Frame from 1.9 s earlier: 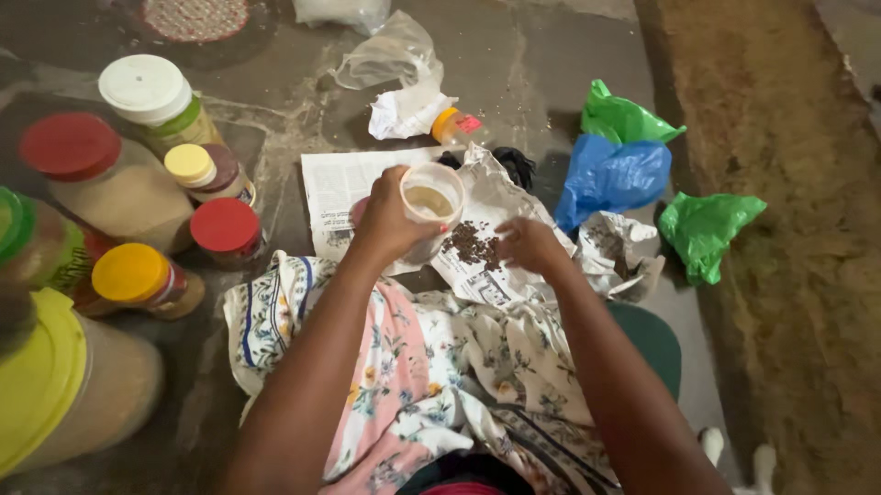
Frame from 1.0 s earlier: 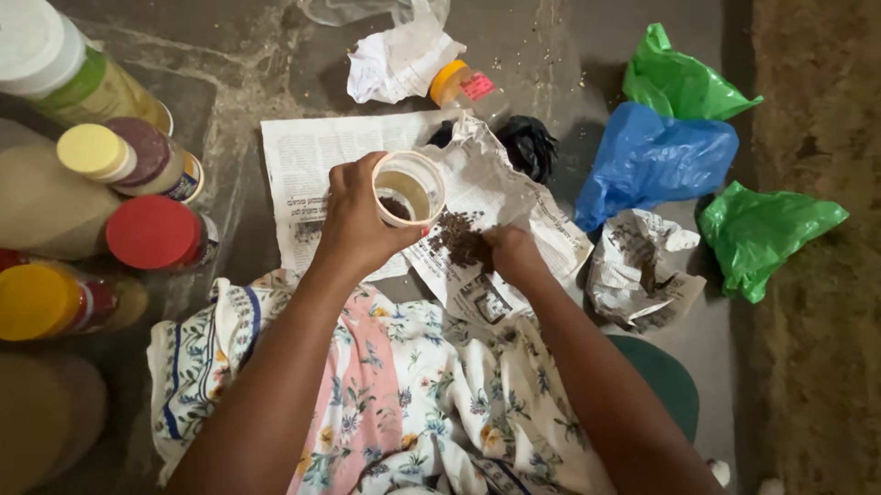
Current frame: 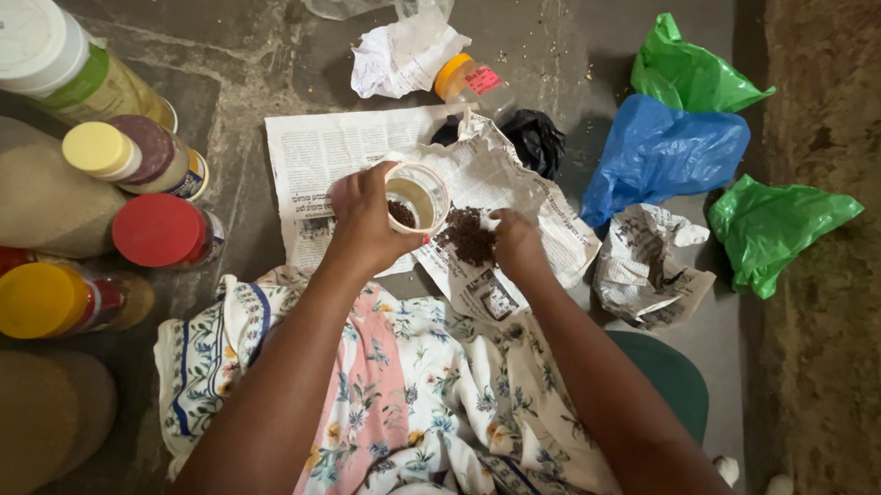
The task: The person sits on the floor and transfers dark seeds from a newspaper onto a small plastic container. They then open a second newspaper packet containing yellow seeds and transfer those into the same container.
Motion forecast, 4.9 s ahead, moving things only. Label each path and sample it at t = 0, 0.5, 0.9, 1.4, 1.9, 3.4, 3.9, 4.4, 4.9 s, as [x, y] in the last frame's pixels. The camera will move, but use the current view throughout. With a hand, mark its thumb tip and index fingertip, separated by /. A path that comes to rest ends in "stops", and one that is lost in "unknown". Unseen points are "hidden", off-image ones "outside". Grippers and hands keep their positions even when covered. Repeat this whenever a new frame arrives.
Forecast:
small open plastic jar: [413, 201] [419, 206] [421, 208] [423, 207] [424, 207] [424, 216] [432, 212] stops
left hand: [425, 242]/[393, 159] [428, 248]/[401, 163] [429, 250]/[404, 168] [430, 249]/[406, 166] [430, 250]/[407, 166] [435, 258]/[415, 177] stops
right hand: [503, 241]/[496, 218] [456, 266]/[458, 216] [478, 277]/[457, 240] [484, 255]/[471, 244] [481, 259]/[476, 248] [441, 215]/[434, 200] [507, 239]/[508, 230] [496, 256]/[492, 240] [503, 237]/[489, 225]

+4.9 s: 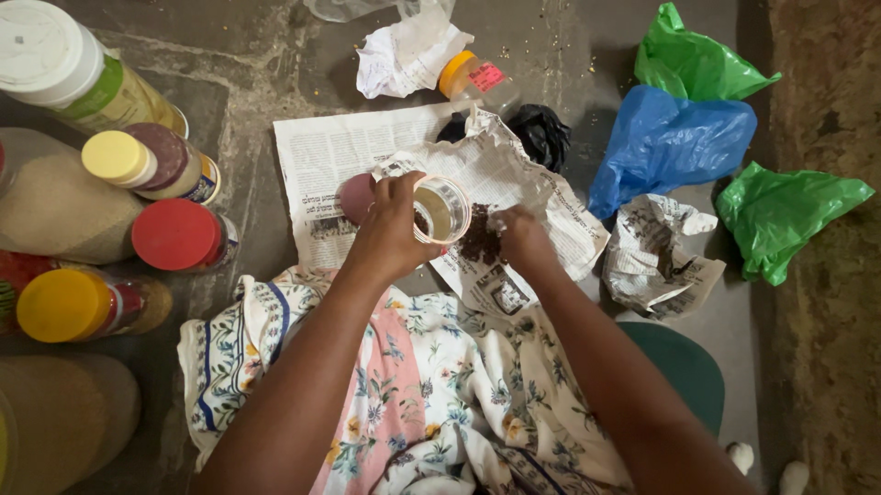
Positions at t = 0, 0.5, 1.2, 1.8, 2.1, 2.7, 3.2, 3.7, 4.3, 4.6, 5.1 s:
small open plastic jar: [438, 210] [438, 212] [439, 211] [438, 209] [438, 210] [441, 206] [431, 194] stops
dark seeds: [479, 239] [480, 240] [478, 240] [477, 240] [477, 241] [475, 241] [470, 222] [467, 229] stops
left hand: [442, 252]/[419, 174] [442, 254]/[420, 175] [444, 253]/[420, 175] [444, 252]/[418, 173] [445, 251]/[417, 172] [452, 246]/[419, 166] [443, 233]/[404, 158] stops
right hand: [511, 229]/[495, 217] [496, 228]/[489, 217] [497, 236]/[481, 225] [498, 238]/[481, 221] [500, 227]/[482, 205] [476, 245]/[463, 212] [446, 258]/[440, 233] [468, 247]/[466, 212] [487, 256]/[473, 235] [493, 247]/[483, 237] [496, 240]/[486, 233]

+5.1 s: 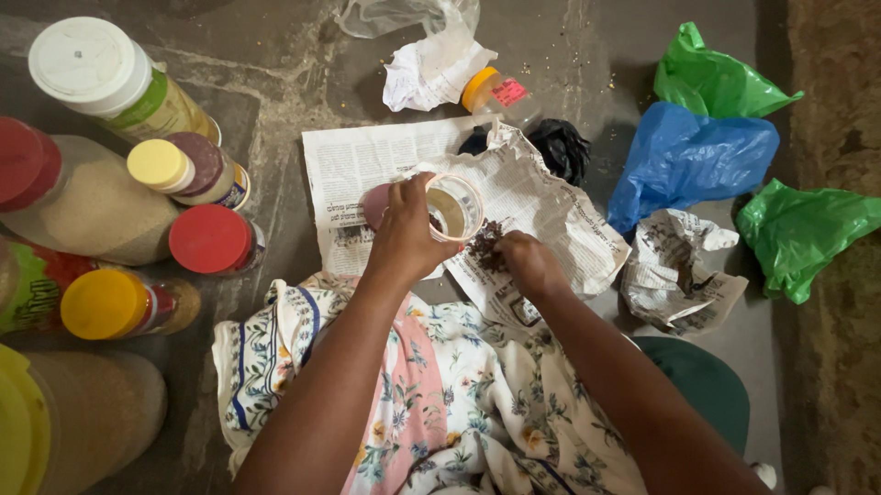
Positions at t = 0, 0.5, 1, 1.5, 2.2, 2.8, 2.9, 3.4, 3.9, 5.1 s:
right hand: [510, 252]/[500, 245] [518, 244]/[516, 236] [492, 200]/[487, 183] [482, 184]/[475, 168] [522, 262]/[528, 244] [521, 238]/[511, 225] [514, 236]/[507, 220] [488, 267]/[485, 239] [500, 271]/[490, 245] [529, 219]/[531, 214]

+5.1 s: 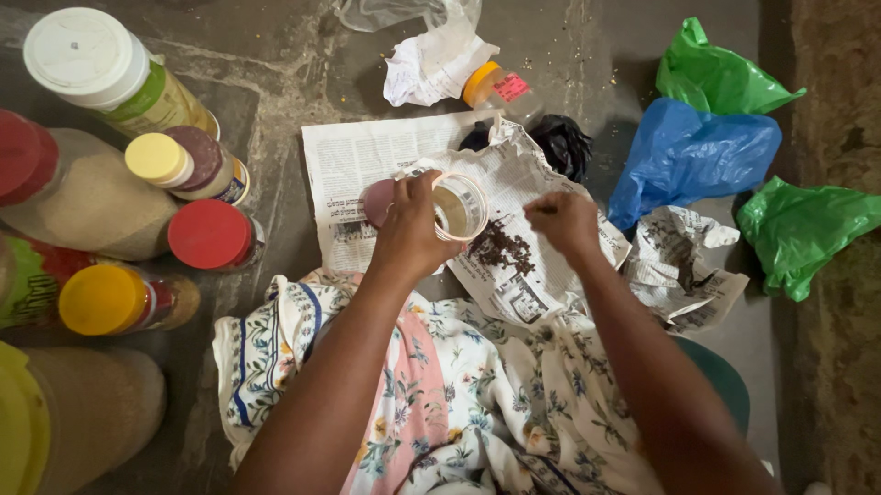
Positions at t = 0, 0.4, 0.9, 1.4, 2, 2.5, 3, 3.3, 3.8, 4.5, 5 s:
right hand: [529, 217]/[531, 212] [464, 200]/[459, 188] [489, 189]/[490, 179] [519, 239]/[500, 214] [484, 241]/[475, 220] [472, 244]/[471, 230] [479, 256]/[478, 242] [499, 253]/[501, 245] [506, 262]/[509, 254] [515, 258]/[512, 267] [517, 258]/[510, 257]

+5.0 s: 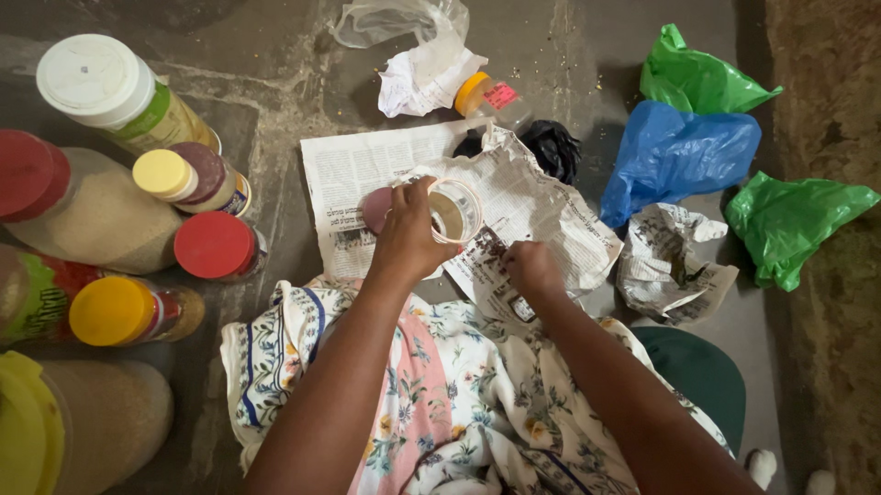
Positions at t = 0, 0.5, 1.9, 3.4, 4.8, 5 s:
dark seeds: [494, 250] [510, 260] [491, 248] [478, 255] [490, 253] [492, 256]
right hand: [512, 261]/[505, 260] [520, 210]/[522, 205] [495, 228]/[481, 210] [478, 262]/[479, 256] [512, 254]/[489, 230] [510, 258]/[495, 251]

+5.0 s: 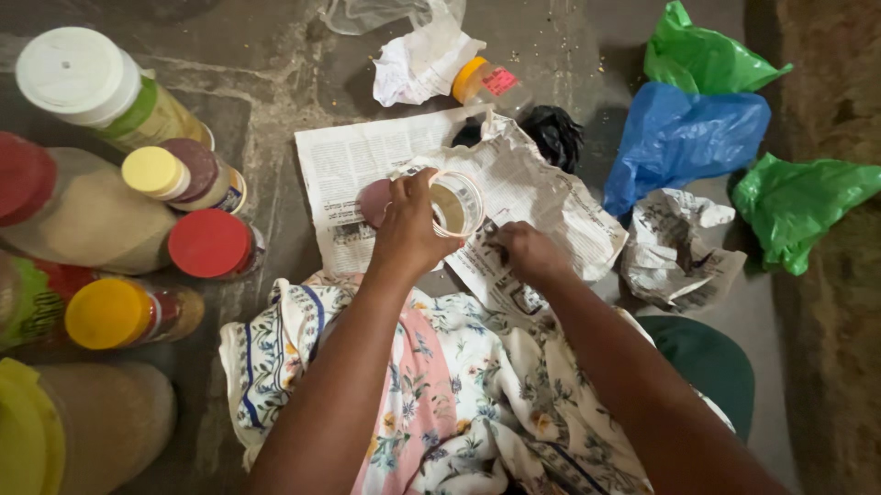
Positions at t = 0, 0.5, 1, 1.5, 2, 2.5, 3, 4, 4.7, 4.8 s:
dark seeds: [494, 245] [510, 252] [514, 254] [510, 250] [498, 244] [498, 248] [500, 249] [508, 255] stops
right hand: [512, 247]/[497, 240] [528, 247]/[516, 235] [525, 263]/[528, 244] [524, 276]/[540, 254] [492, 266]/[504, 221] [511, 258]/[501, 247] [518, 251]/[504, 252] [528, 200]/[528, 189] [457, 198]/[452, 187] [457, 197]/[452, 187]

